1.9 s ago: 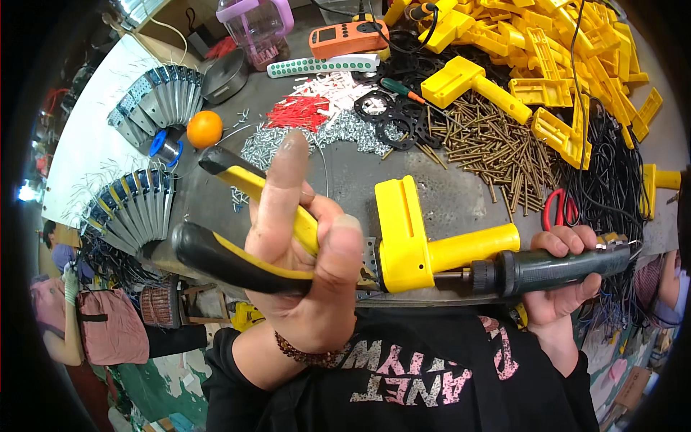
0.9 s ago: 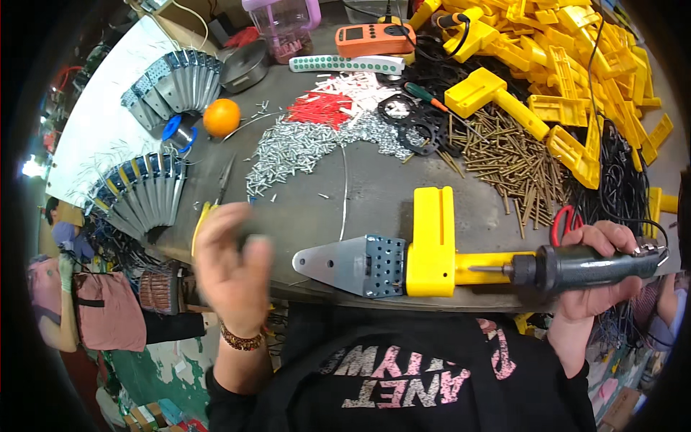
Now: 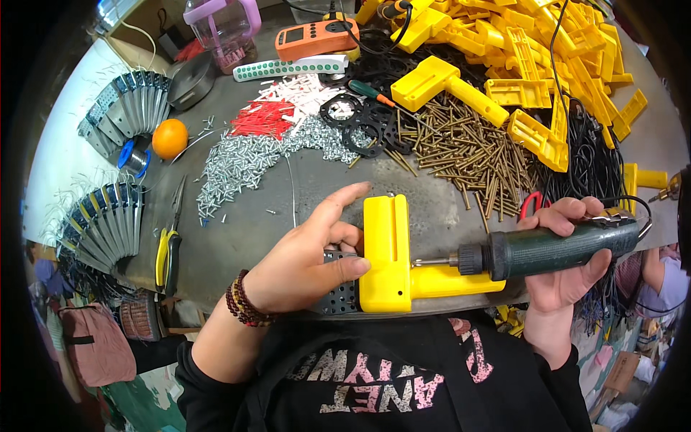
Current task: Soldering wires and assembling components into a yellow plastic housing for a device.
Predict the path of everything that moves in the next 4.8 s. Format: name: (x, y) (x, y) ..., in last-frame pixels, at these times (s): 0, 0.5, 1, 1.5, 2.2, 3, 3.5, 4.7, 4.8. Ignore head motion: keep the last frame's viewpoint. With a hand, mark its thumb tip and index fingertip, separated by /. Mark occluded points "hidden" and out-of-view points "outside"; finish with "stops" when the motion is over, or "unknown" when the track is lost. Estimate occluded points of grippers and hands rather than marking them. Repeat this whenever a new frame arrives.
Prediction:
yellow and black long-nose pliers: (171, 235) (171, 235) (171, 235) (171, 235) (171, 235) (171, 235) (171, 235) (214, 210) (223, 202)
dark green electric screwdriver: (543, 248) (542, 248) (536, 239) (537, 232) (548, 232) (544, 223) (548, 220) (530, 222) (530, 221)
yellow housing with metal heating plate: (387, 282) (385, 282) (368, 280) stops
left hand: (364, 268)/(363, 192) (364, 266)/(363, 194) (316, 167)/(316, 160) (321, 165)/(319, 162) (342, 277)/(336, 266) (344, 272)/(341, 264) (232, 255)/(211, 237) (209, 174)/(247, 108) (238, 172)/(248, 103)
right hand: (608, 267)/(599, 199) (604, 264)/(596, 197) (599, 265)/(589, 187) (596, 255)/(587, 182) (598, 250)/(593, 196) (593, 242)/(589, 190) (594, 236)/(586, 171) (582, 236)/(572, 172) (581, 236)/(572, 172)

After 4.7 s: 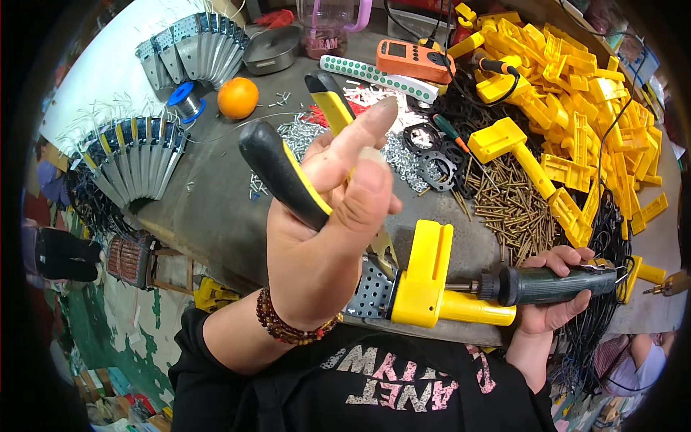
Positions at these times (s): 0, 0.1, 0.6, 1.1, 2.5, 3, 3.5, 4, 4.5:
yellow and black long-nose pliers: (315, 194) (326, 191) (353, 192) (325, 207) hidden (219, 179) stops
dark green electric screwdriver: (545, 284) (545, 283) (543, 287) (549, 296) (598, 243) stops
yellow housing with metal heating plate: (418, 299) (418, 299) (418, 299) (418, 299) (431, 295) (428, 288) (428, 288) (432, 275) (434, 282)
white strip of green dot stickers: (380, 77) (380, 77) (380, 77) (380, 77) (385, 85) (448, 255) (418, 276) (363, 139) (363, 139)
left hand: (374, 169)/(385, 113) (397, 178)/(386, 108) (417, 187)/(402, 106) (377, 199)/(299, 91) (335, 78)/(341, 68) (411, 268)/(422, 254) (396, 310)/(407, 297) (397, 317)/(412, 254) (257, 102)/(243, 72)
right hand: (586, 305)/(592, 253) (586, 304)/(592, 252) (584, 305)/(589, 262) (594, 331)/(604, 282) (462, 309)/(474, 296) (503, 275)/(523, 256) (488, 325)/(500, 327) (435, 350)/(436, 351) (512, 337)/(519, 332)

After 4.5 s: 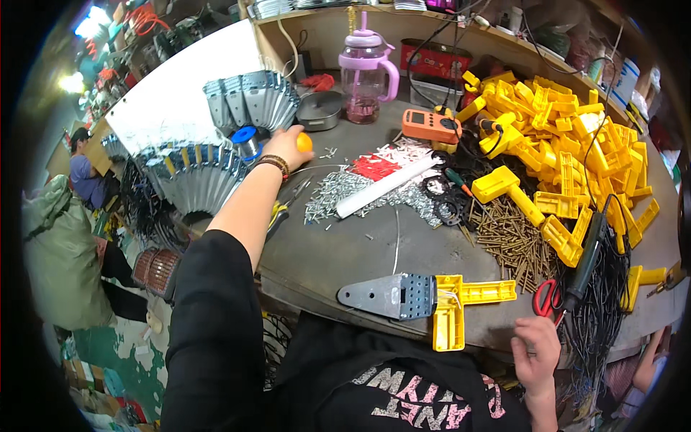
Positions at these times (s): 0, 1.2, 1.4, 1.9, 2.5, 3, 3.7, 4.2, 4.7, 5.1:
yellow housing with metal heating plate: (448, 295) (420, 283) (414, 278) (429, 270) stops
black power cord with plug: hidden (640, 242) (643, 230) (630, 203) (521, 290) (532, 274) (535, 280) (535, 279) (540, 276) (539, 272)
small white insulating sleeves: hidden hidden hidden hidden hidden hidden hidden hidden (419, 236) (446, 305)
left hand: (310, 152)/(299, 126) (374, 320)/(394, 269) (358, 308)/(372, 263) (446, 354)/(478, 299) (466, 316)/(456, 309) (451, 344)/(448, 332) (390, 134)/(385, 132) (397, 142)/(393, 134) (405, 230)/(412, 221) (441, 312)/(448, 299)
right hand: (516, 340)/(522, 333) (643, 240)/(646, 247) (651, 221)/(653, 229) (626, 227)/(617, 181) (533, 291)/(535, 262) (462, 354)/(458, 350) (461, 328)/(451, 330) (459, 329)/(450, 327) (470, 314)/(458, 310) (471, 318)/(473, 312)

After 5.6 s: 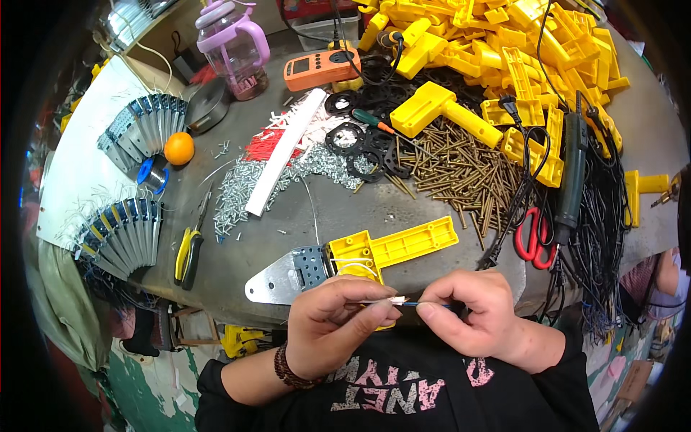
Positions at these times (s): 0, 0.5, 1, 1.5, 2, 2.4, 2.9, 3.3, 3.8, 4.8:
black power cord with plug: (507, 229) (503, 227) (504, 228) (503, 229) (505, 231) (495, 231) (503, 231) (493, 236) (493, 236) (482, 227)
small white insulating sleeves: (391, 300) (383, 300) (391, 300) (394, 311) (400, 319) (419, 319) (437, 318) hidden hidden hidden
left hand: (380, 318)/(388, 293) (382, 311)/(387, 294) (385, 310)/(386, 293) (384, 318)/(392, 304) (386, 324)/(390, 315) (407, 326)/(408, 311) (425, 335)/(417, 318) (425, 335)/(410, 324) (421, 331)/(421, 321) (389, 342)/(367, 336)
right hand: (423, 309)/(429, 306) (419, 309)/(428, 306) (415, 313)/(425, 310) (417, 319)/(419, 310) (414, 325)/(420, 315) (420, 323)/(429, 315) (442, 321)/(460, 302) (439, 339)/(436, 272) (441, 333)/(434, 269) (420, 325)/(420, 318)

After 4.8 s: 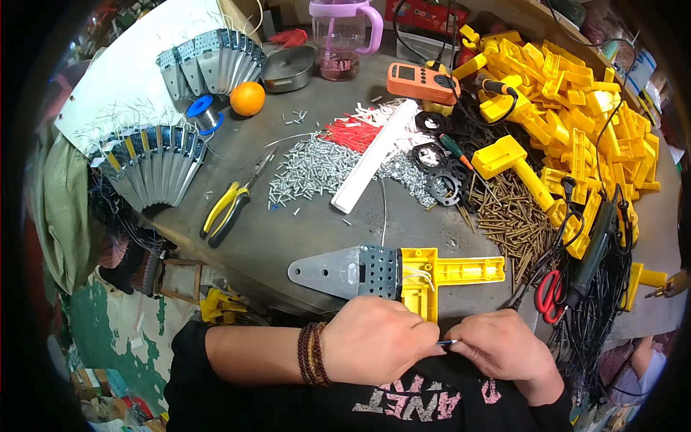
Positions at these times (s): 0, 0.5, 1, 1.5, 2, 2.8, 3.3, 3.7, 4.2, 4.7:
yellow housing with metal heating plate: (419, 272) (391, 297) (398, 288) (391, 291) (438, 295) stops
black power cord with plug: (536, 272) (544, 275) (548, 279) (548, 278) (562, 266) (548, 284) (550, 277) (545, 276) stops
left hand: (430, 351)/(415, 342) (342, 119)/(342, 112) (339, 109)/(337, 104) (318, 108)/(307, 104) (461, 322)/(462, 310) (417, 323)/(415, 321) (429, 311)/(434, 307) (437, 317)/(436, 311) (437, 314)/(437, 309) (437, 316)/(443, 311)
right hand: (456, 343)/(459, 336) (460, 300)/(458, 301) (467, 297)/(459, 298) (466, 299)/(457, 298) (476, 320)/(481, 309) (450, 319)/(451, 309) (463, 328)/(473, 316) (455, 323)/(459, 312) stops

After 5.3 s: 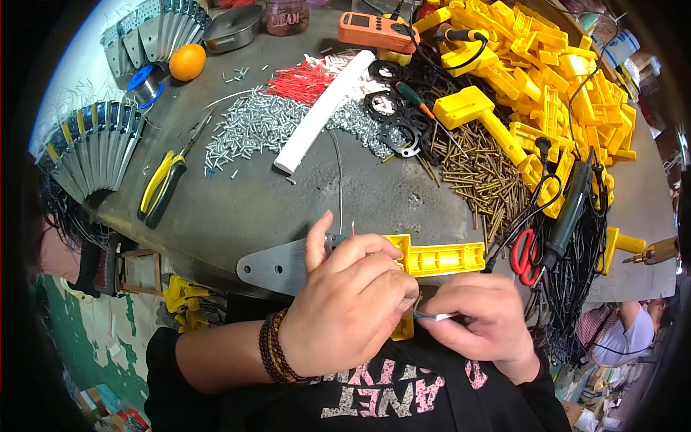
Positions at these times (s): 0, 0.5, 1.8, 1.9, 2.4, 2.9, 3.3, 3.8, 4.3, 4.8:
black power cord with plug: (515, 230) (514, 227) (515, 236) (520, 233) (524, 223) (522, 220) (525, 213) (542, 220) (536, 222) (517, 242)
small white insulating sleeves: (443, 316) (452, 300) hidden hidden hidden hidden hidden hidden hidden hidden
left hand: (399, 309)/(406, 296) (395, 302)/(403, 294) (374, 283)/(393, 251) (379, 277)/(393, 250) (378, 265)/(392, 250) (380, 270)/(398, 254) (387, 272)/(396, 254) (396, 275)/(399, 263) (386, 279)/(390, 269) (374, 288)/(372, 277)
right hand: (433, 312)/(430, 304) (422, 310)/(422, 295) (401, 277)/(412, 271) (417, 274)/(428, 271) (411, 265)/(408, 256) (418, 259)/(413, 256) (416, 258)/(417, 256) (421, 275)/(425, 266) (412, 285)/(416, 275) (393, 295)/(403, 290)

